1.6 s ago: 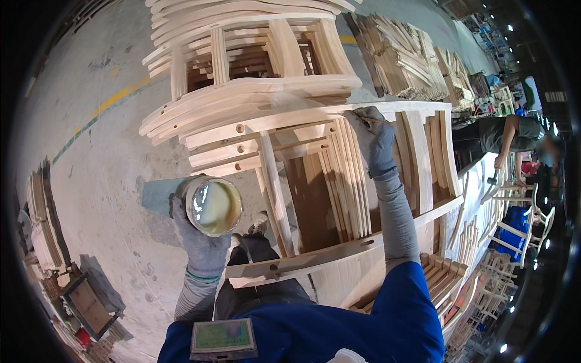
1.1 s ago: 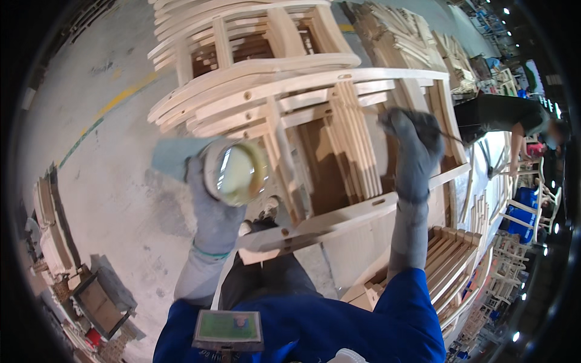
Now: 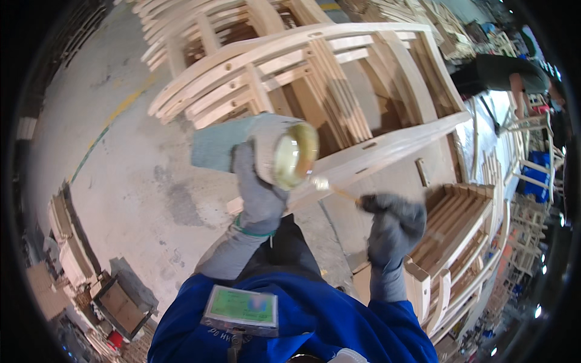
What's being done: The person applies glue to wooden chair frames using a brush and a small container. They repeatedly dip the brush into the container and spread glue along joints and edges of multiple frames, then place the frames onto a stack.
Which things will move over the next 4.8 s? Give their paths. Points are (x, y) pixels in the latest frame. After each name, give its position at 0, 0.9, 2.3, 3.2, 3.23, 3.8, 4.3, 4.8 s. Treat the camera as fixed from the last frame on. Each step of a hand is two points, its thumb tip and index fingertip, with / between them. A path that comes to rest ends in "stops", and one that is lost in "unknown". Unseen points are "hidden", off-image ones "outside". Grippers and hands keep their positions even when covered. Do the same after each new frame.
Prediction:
small glue cup with grey-blue base: (280, 152) (244, 159) (248, 165) (189, 216) (188, 219) (186, 254) (363, 270) (450, 278)
thin wooden glue brush: (350, 196) (396, 129) (395, 134) (376, 206) (376, 216) (339, 278) (414, 325) (436, 341)
left hand: (286, 169)/(253, 144) (260, 176)/(216, 147) (269, 182)/(215, 155) (160, 223)/(175, 195) (157, 224)/(173, 197) (195, 264)/(188, 226) (360, 275)/(379, 251) (451, 281)/(461, 266)
right hand: (377, 216)/(388, 202) (389, 128)/(395, 129) (398, 123)/(399, 127) (382, 225)/(383, 214) (376, 231)/(376, 221) (329, 278)/(334, 272) (409, 323)/(420, 320) (438, 339)/(442, 339)

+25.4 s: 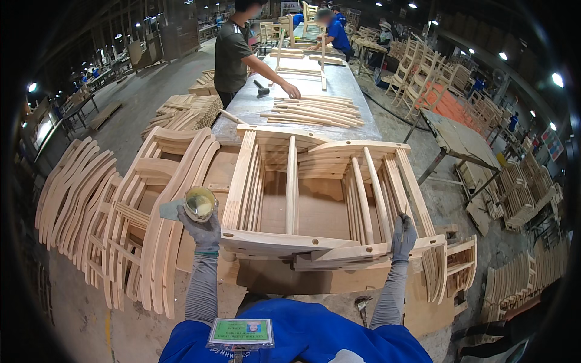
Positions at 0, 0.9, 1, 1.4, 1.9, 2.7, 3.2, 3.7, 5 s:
small glue cup with grey-blue base: (198, 204) (198, 204) (197, 205) (170, 232) (200, 263) (189, 240) stops
left hand: (178, 210)/(188, 196) (178, 210)/(189, 197) (178, 210)/(189, 196) (156, 235)/(168, 220) (187, 259)/(197, 251) (179, 245)/(181, 247) (244, 305)/(240, 306) (252, 306)/(249, 304) (255, 302)/(250, 294)

